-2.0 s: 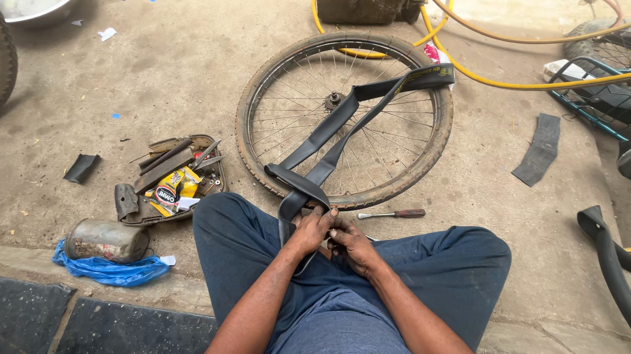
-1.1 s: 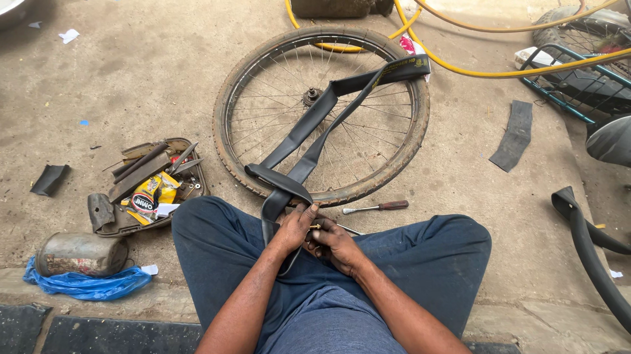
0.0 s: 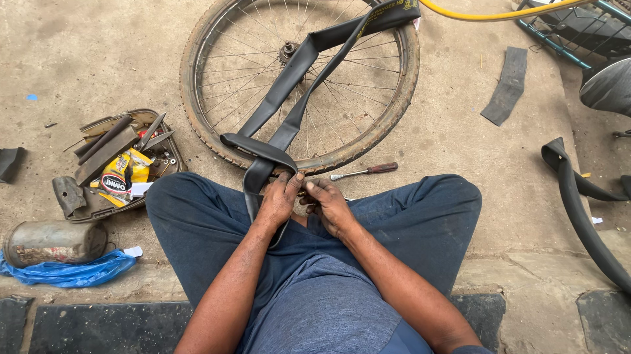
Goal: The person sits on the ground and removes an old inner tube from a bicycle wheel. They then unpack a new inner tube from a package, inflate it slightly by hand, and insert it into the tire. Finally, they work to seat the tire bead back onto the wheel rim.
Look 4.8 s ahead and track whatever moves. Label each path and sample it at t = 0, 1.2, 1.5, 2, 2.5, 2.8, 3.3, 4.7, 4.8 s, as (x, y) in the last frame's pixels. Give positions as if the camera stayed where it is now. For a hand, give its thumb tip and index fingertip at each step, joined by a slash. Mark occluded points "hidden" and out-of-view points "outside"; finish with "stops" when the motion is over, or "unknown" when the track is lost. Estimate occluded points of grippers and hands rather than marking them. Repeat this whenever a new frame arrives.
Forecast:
bicycle wheel with knobby tire: (297, 69) (297, 69) (297, 69) (297, 69) (297, 69) (297, 69) (297, 69) (416, 20) (419, 34)
black rubber inner tube: (288, 128) (284, 137) (287, 136) (291, 131) (289, 112) (295, 78) (266, 85) (445, 85) (441, 103)
left hand: (301, 173)/(298, 178) (299, 172)/(299, 177) (299, 173)/(300, 179) (303, 174)/(298, 184) (279, 150)/(293, 153) outside/(248, 2) (204, 112)/(203, 112) (402, 119)/(396, 92) (386, 127)/(378, 111)
right hand: (310, 185)/(301, 187) (307, 197)/(304, 189) (308, 190)/(302, 193) (416, 125)/(417, 123) (457, 121)/(455, 121) (458, 137)/(455, 135) (452, 138)/(445, 136) (408, 145)/(397, 150) (449, 120)/(416, 125)

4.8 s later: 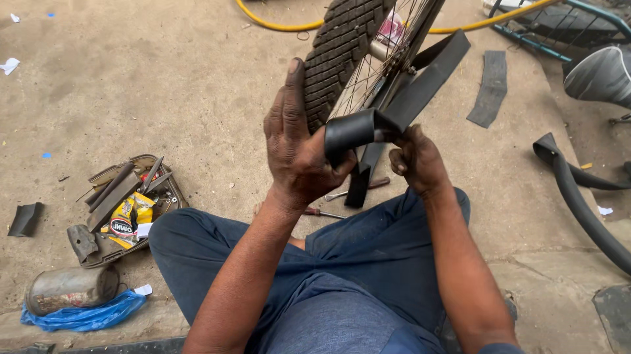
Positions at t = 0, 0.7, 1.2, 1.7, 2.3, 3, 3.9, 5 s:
bicycle wheel with knobby tire: (373, 57) (361, 73) (342, 89) (327, 88) (333, 90) (328, 97) (303, 101) (313, 83)
black rubber inner tube: (399, 113) (446, 145) (414, 151) (320, 159) (317, 155) (330, 129) (302, 131) (306, 110)
left hand: (346, 139)/(336, 125) (288, 152)/(230, 124) (236, 175)/(198, 165) (224, 123)/(171, 110) (236, 132)/(187, 112) (218, 127)/(176, 110) (206, 181)/(142, 141) (169, 137)/(131, 114)
right hand: (416, 128)/(389, 136) (549, 125)/(508, 123) (427, 168)/(440, 125) (319, 168)/(310, 154) (260, 172)/(260, 128) (244, 119)/(250, 136) (213, 180)/(196, 173) (235, 177)/(230, 167)

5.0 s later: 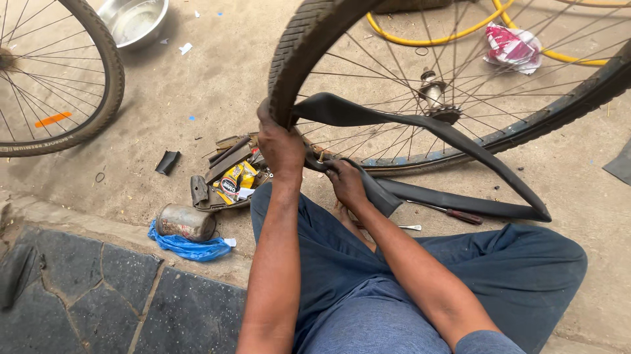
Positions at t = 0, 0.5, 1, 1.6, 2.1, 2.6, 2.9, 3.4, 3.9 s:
bicycle wheel with knobby tire: (434, 93) (408, 88) (393, 87) (395, 95) (417, 111) (409, 109) (407, 106) (414, 109) (420, 116)
black rubber inner tube: (414, 122) (406, 113) (393, 113) (391, 122) (402, 156) (399, 187) (389, 171) (388, 171) (379, 174)
left hand: (288, 123)/(266, 98) (270, 144)/(249, 128) (268, 168)/(242, 144) (279, 181)/(265, 153) (286, 173)/(264, 165) (279, 171)/(261, 166) (278, 174)/(256, 167) (285, 178)/(253, 167) (290, 174)/(275, 164)
right hand: (328, 172)/(326, 162) (319, 176)/(317, 170) (318, 199)/(317, 194) (280, 164)/(272, 161) (282, 182)/(270, 167) (295, 180)/(289, 167) (351, 189)/(359, 172) (350, 183)/(352, 180) (314, 183)/(314, 174)

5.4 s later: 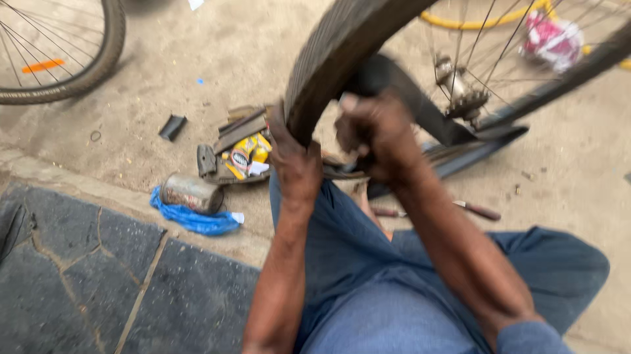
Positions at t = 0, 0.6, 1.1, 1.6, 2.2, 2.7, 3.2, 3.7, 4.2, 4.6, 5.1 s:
bicycle wheel with knobby tire: (456, 87) (439, 88) (434, 91) (435, 95) (433, 92) (432, 96) (431, 96) (431, 92) (450, 103) (448, 98) (446, 94)
black rubber inner tube: (434, 120) (423, 128) (416, 131) (416, 135) (421, 133) (419, 135) (416, 134) (420, 132) (430, 139) (432, 136) (430, 132)
left hand: (309, 142)/(279, 107) (295, 157)/(282, 136) (288, 164)/(284, 144) (287, 164)/(284, 143) (297, 164)/(267, 158) (288, 165)/(271, 155) (291, 166)/(273, 155) (292, 171)/(277, 159) (300, 168)/(284, 151) (301, 168)/(277, 145) (302, 165)/(280, 147)
right hand: (349, 92)/(350, 121) (314, 158)/(314, 141) (302, 162)/(313, 156) (300, 161)/(319, 154) (314, 160)/(318, 153) (311, 167)/(319, 160) (311, 168)/(320, 162) (311, 167)/(318, 160) (346, 177)/(343, 167) (417, 219)/(409, 212) (347, 158)/(341, 153)

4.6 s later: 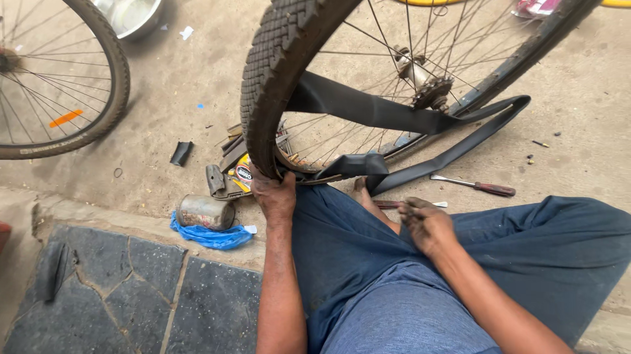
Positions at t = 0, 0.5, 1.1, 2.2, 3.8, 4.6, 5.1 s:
bicycle wheel with knobby tire: (418, 77) (415, 74) (411, 71) (413, 70) (404, 85) (407, 80) (409, 78)
black rubber inner tube: (409, 119) (406, 115) (401, 114) (403, 112) (389, 133) (402, 123) (400, 121)
left hand: (286, 172)/(259, 155) (287, 169)/(263, 156) (287, 167)/(265, 154) (288, 171)/(258, 158) (319, 156)/(284, 144) (283, 176)/(258, 161) (283, 177)/(260, 161)
right hand: (416, 203)/(408, 196) (328, 155)/(323, 151) (301, 149)/(293, 149) (299, 152)/(292, 149) (292, 178)/(297, 186) (299, 150)/(299, 161) (302, 148)/(301, 161)

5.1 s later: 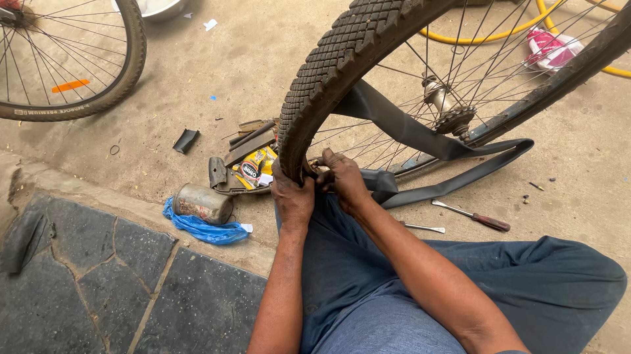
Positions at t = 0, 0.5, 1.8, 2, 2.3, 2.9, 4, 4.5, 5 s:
bicycle wheel with knobby tire: (444, 100) (445, 103) (441, 105) (442, 105) (441, 102) (447, 105) (504, 66) (439, 102) hidden
black rubber inner tube: (426, 140) (427, 142) (419, 144) (420, 146) (419, 141) (425, 146) (595, 216) (446, 205) (434, 214)
left hand: (304, 176)/(285, 156) (304, 179)/(284, 155) (303, 174)/(291, 146) (303, 171)/(292, 146) (303, 172)/(294, 146) (316, 170)/(290, 143) (375, 60)/outside (312, 103)/(278, 96) unknown
right hand: (328, 150)/(321, 163) (327, 152)/(322, 170) (366, 179)/(361, 172) (366, 185)/(358, 179) (356, 186)/(353, 182) (326, 206)/(326, 198) outside (377, 211)/(380, 200) (341, 176)/(352, 157)

